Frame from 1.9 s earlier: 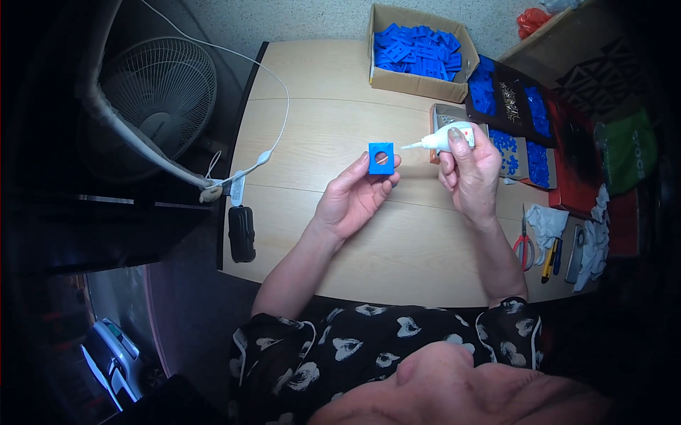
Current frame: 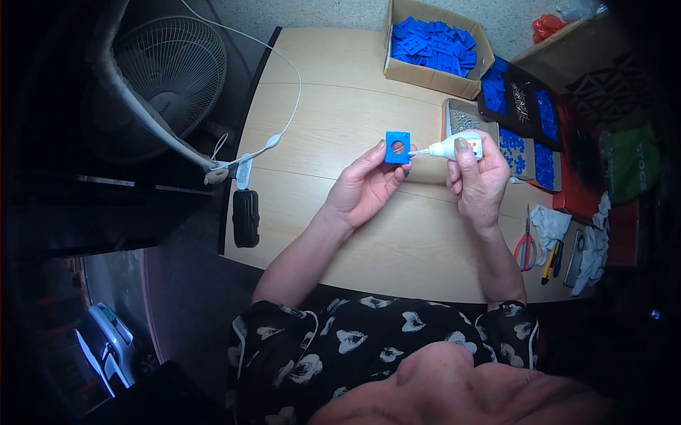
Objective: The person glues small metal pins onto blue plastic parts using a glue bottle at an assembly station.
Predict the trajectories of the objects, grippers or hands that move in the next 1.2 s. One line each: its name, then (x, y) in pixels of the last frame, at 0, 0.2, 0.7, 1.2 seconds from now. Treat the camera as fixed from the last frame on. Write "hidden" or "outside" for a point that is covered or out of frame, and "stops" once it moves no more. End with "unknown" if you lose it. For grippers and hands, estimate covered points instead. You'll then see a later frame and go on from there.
white glue bottle: (453, 147) (440, 149) stops

